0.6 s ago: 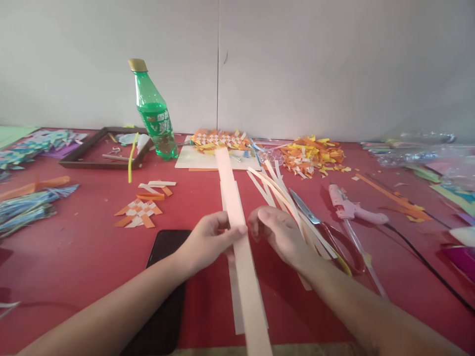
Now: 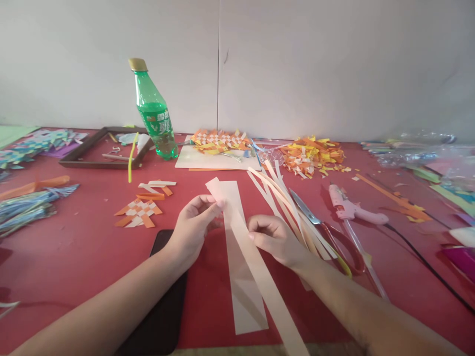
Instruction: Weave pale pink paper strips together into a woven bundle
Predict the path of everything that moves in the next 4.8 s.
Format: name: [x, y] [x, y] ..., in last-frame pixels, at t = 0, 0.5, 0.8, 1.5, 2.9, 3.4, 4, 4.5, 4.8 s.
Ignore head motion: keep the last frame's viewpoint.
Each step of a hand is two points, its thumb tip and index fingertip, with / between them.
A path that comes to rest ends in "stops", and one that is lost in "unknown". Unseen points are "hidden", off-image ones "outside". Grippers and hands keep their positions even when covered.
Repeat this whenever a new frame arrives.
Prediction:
pale pink paper strip: [252, 259] [249, 259] [250, 262] [258, 272] [267, 271] [266, 270] [266, 270] [259, 268] [259, 265]
left hand: [224, 199]/[215, 203] [234, 211]/[226, 209] [237, 216]/[228, 205] [242, 217]/[236, 224] [241, 219]/[237, 229] [241, 217]/[236, 228] [240, 216]/[235, 228] stops
right hand: [247, 235]/[257, 242] [245, 228]/[245, 239] [245, 228]/[238, 225] [244, 225]/[245, 230] [243, 220]/[245, 228] [245, 220]/[251, 229] [245, 220]/[250, 227] [245, 219]/[254, 228] [247, 217]/[258, 228]

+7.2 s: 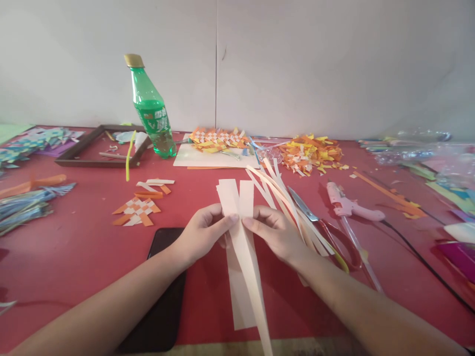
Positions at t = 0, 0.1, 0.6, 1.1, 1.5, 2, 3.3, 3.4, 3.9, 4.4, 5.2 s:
pale pink paper strip: [246, 252] [247, 252] [241, 247] [240, 245] [244, 247] [242, 242] [248, 244] [249, 245] [252, 241] [248, 239] [246, 231]
left hand: [239, 215]/[237, 224] [237, 213]/[236, 222] [244, 219]/[241, 226] [240, 215]/[237, 222] [245, 220]/[242, 229] [239, 213]/[236, 223] [248, 226]/[242, 234] [248, 225]/[242, 234] [249, 229]/[243, 242] [242, 219]/[238, 228] [247, 224]/[241, 239]

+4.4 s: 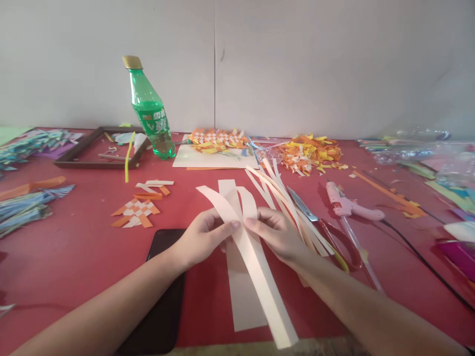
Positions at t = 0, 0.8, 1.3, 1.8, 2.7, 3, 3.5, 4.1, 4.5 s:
pale pink paper strip: [247, 239] [245, 232] [241, 223] [241, 221] [235, 212] [235, 206] stops
left hand: [242, 220]/[237, 229] [246, 225]/[240, 240] [246, 225]/[242, 231] [250, 231]/[245, 243] [248, 229]/[242, 243] [246, 225]/[241, 238] [246, 224]/[240, 236] stops
right hand: [245, 218]/[247, 228] [247, 218]/[252, 232] [242, 224]/[240, 234] [245, 217]/[249, 230] [244, 221]/[249, 238] [245, 219]/[256, 238] [244, 217]/[252, 236] [244, 217]/[244, 233] [245, 216]/[246, 234]

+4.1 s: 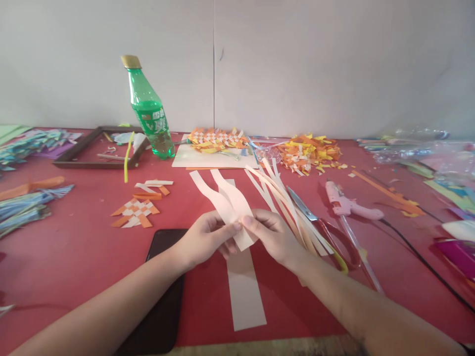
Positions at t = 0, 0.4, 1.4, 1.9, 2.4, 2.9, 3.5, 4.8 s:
pale pink paper strip: [235, 203] [237, 203] [236, 202] [249, 190] [237, 211] [231, 198] [253, 203] [283, 205]
left hand: [246, 223]/[241, 233] [244, 223]/[241, 233] [250, 231]/[245, 248] [241, 219]/[237, 249] [230, 208]/[232, 192] [208, 191]/[205, 193] [226, 207]/[225, 199] [235, 221]/[239, 218]
right hand: [244, 217]/[243, 232] [245, 216]/[246, 234] [248, 213]/[249, 232] [257, 205]/[260, 223] [249, 247]/[257, 257] [290, 201]/[294, 214] [280, 194]/[285, 184] [245, 228]/[241, 226]

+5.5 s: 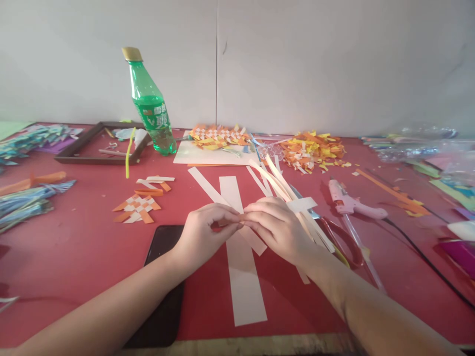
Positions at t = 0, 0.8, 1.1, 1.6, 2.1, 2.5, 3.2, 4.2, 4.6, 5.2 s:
left hand: [242, 223]/[241, 225] [242, 222]/[237, 224] [241, 220]/[232, 215] [241, 220]/[239, 217] [244, 220]/[232, 198] [242, 217]/[235, 214] [243, 217]/[236, 213] [243, 220]/[238, 213] [242, 219]/[232, 211] [245, 220]/[244, 218]
right hand: [249, 221]/[240, 219] [244, 224]/[239, 222] [245, 221]/[243, 217] [247, 215]/[247, 213] [245, 213]/[242, 219] [247, 215]/[242, 220] [247, 211]/[246, 223] [244, 217]/[247, 230] stops

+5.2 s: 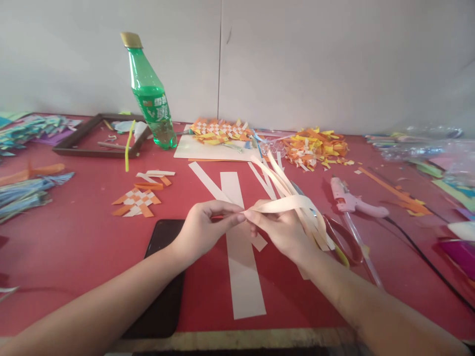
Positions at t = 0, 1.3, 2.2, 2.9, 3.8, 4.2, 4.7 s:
pale pink paper strip: [288, 203] [284, 193] [274, 194] [263, 197] [258, 202] [267, 195] [252, 209]
left hand: [246, 216]/[245, 213] [242, 210]/[239, 207] [242, 216]/[245, 223] [246, 217]/[245, 231] [245, 222]/[241, 235] stops
right hand: [246, 212]/[250, 225] [253, 204]/[250, 211] [249, 209]/[249, 216] [253, 203]/[259, 216] [250, 210]/[253, 220] [254, 206]/[259, 215] [250, 210]/[255, 221]

